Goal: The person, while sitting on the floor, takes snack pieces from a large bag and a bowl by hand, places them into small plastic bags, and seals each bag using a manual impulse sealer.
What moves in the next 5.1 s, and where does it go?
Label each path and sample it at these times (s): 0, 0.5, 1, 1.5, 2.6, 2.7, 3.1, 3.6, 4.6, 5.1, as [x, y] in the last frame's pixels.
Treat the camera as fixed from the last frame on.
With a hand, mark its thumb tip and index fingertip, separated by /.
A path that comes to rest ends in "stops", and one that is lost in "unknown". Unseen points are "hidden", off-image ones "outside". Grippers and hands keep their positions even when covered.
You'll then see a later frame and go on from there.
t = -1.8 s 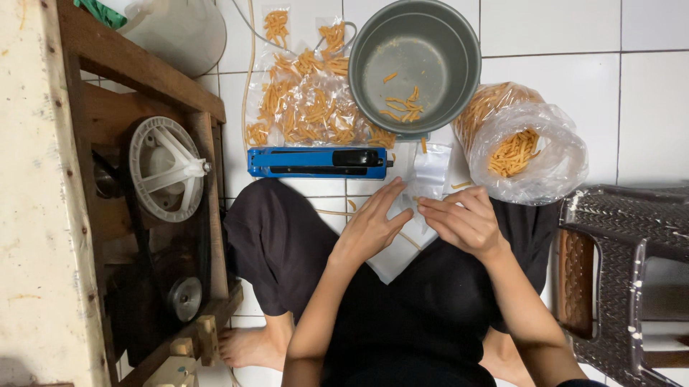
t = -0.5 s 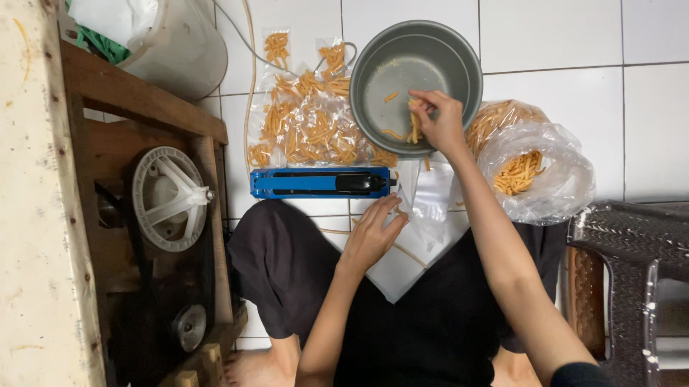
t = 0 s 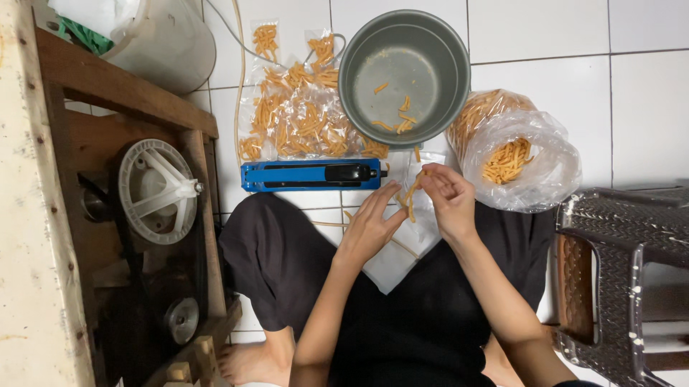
small clear plastic bag: [405, 201] [405, 204] [402, 207] [401, 208] [399, 207] [399, 206] [398, 207] [389, 200] stops
bunch of orange snack sticks: [410, 195] [409, 197] [405, 201] [408, 195] [398, 201] [397, 202] hidden hidden hidden hidden
right hand: [422, 179]/[423, 167] [429, 180]/[437, 170] [418, 184]/[423, 171] [426, 177]/[428, 173] [410, 205]/[411, 206] [411, 207]/[412, 205] [401, 198]/[406, 197] [406, 114]/[406, 108] [394, 193]/[396, 194] [410, 100]/[412, 93]

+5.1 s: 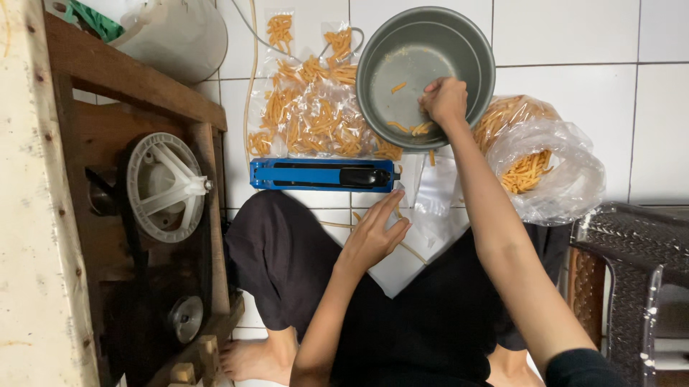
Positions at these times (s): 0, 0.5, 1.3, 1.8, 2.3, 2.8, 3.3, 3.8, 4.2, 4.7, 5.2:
pinch of orange snack sticks: [424, 104] [432, 109] [408, 212] hidden hidden hidden hidden hidden hidden hidden hidden
right hand: [424, 102]/[427, 95] [434, 103]/[433, 95] [410, 210]/[409, 210] [411, 118]/[410, 120] [422, 207]/[424, 209] [418, 216]/[413, 217] [415, 132]/[412, 129] [401, 118]/[397, 108] [409, 208]/[407, 211] [418, 112]/[416, 110] [397, 95]/[397, 95]

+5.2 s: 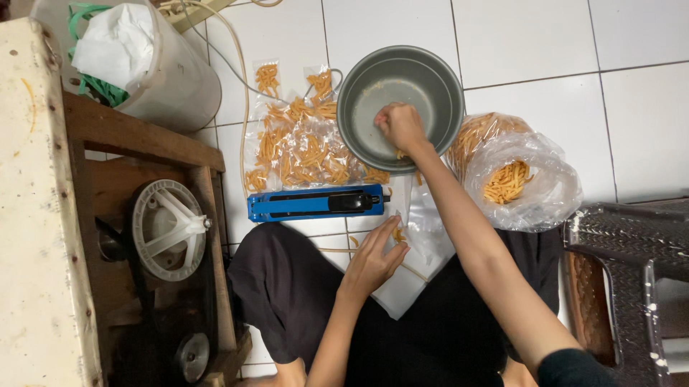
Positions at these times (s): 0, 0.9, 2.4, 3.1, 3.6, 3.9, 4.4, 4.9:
small clear plastic bag: [398, 231] [396, 230] [386, 230] stops
orange snack stick: [382, 120] [404, 150] hidden hidden hidden hidden hidden hidden
orange snack stick: hidden hidden [396, 151] [396, 151] [396, 151] [396, 151] [393, 150] [398, 188]
left hand: [410, 245]/[403, 245] [406, 242]/[400, 243] [398, 240]/[392, 240] stops
right hand: [380, 123]/[380, 123] [410, 154]/[405, 144] [392, 235]/[388, 229] [399, 146]/[398, 143] [402, 205]/[405, 195] [392, 234]/[390, 232] [394, 155]/[391, 145] [398, 181]/[398, 175]

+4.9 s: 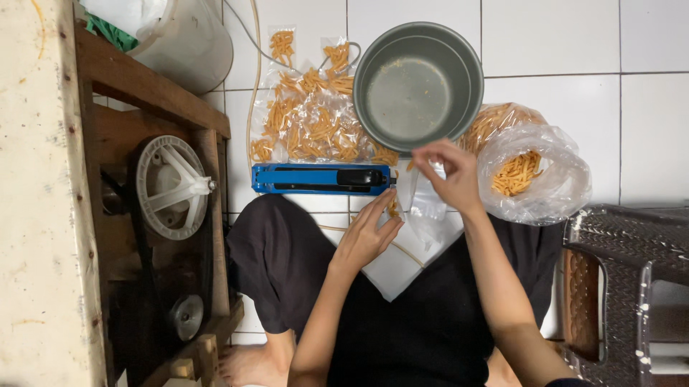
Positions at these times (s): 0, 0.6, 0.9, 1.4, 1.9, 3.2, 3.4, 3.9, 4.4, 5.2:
small clear plastic bag: [394, 205] [403, 222] [400, 233] [404, 239] [418, 246] [413, 246] [411, 247] [406, 233] [338, 147] [331, 149]
left hand: [403, 220]/[398, 221] [404, 236]/[401, 233] [401, 239]/[400, 234] [418, 250]/[415, 230] [419, 252]/[423, 236] [411, 225]/[422, 224] [406, 226]/[417, 224] [392, 217]/[408, 216] [320, 120]/[336, 111] [339, 138]/[341, 127]
right hand: [408, 160]/[410, 153] [407, 239]/[414, 219] [413, 236]/[419, 230] [435, 241]/[437, 236] [444, 251]/[442, 242] [424, 257]/[426, 251] [420, 259]/[426, 247] [422, 238]/[419, 230] [370, 136]/[362, 149] [352, 191]/[351, 176]

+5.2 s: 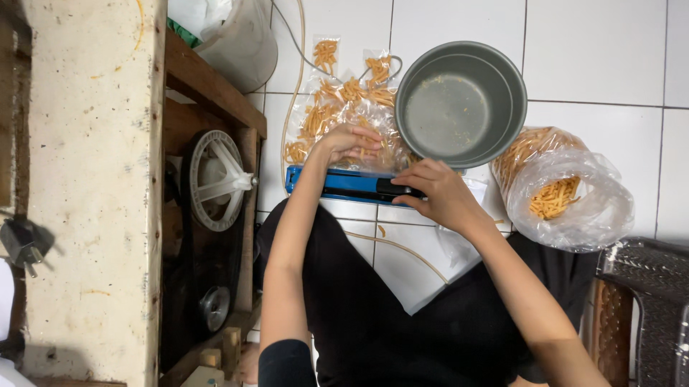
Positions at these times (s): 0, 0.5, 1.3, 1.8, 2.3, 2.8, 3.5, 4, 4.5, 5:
small clear plastic bag: [369, 157] [372, 166] [378, 177] [381, 170] [381, 169] [372, 142] [374, 232] [376, 217] [380, 215] [379, 209]
left hand: [379, 147]/[381, 137] [389, 167]/[392, 156] [393, 177]/[397, 164] [398, 170]/[394, 151] [391, 178]/[392, 163] [400, 144]/[388, 127] [371, 229]/[363, 231] [371, 213]/[368, 216] [372, 211]/[373, 212] [381, 207]/[374, 207]

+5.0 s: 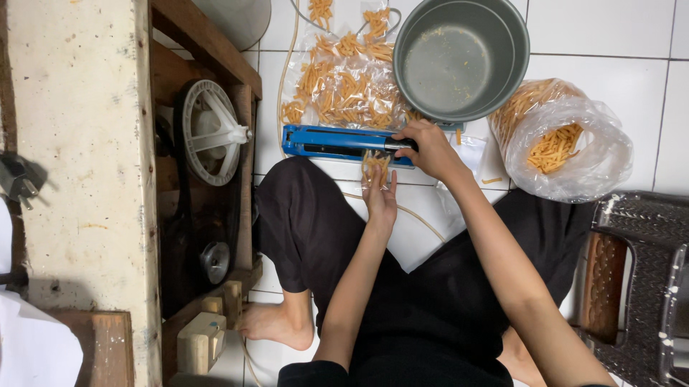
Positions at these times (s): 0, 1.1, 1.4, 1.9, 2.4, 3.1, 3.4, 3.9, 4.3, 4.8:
small clear plastic bag: [376, 167] [377, 171] [377, 171] [342, 117] [351, 93] hidden hidden hidden hidden hidden
left hand: [377, 164]/[371, 166] [392, 182]/[386, 171] [387, 181]/[386, 171] [353, 129]/[350, 121] [359, 92]/[358, 82] [363, 179]/[366, 175] [370, 181]/[371, 177] [372, 182]/[375, 178] stops
right hand: [394, 156]/[397, 141] [395, 157]/[396, 143] [395, 155]/[396, 142] [395, 149]/[397, 139] [395, 151]/[395, 141] [561, 142]/[552, 154] [519, 168]/[532, 144] [524, 162]/[531, 150] [521, 161]/[529, 146] [552, 151]/[554, 139]

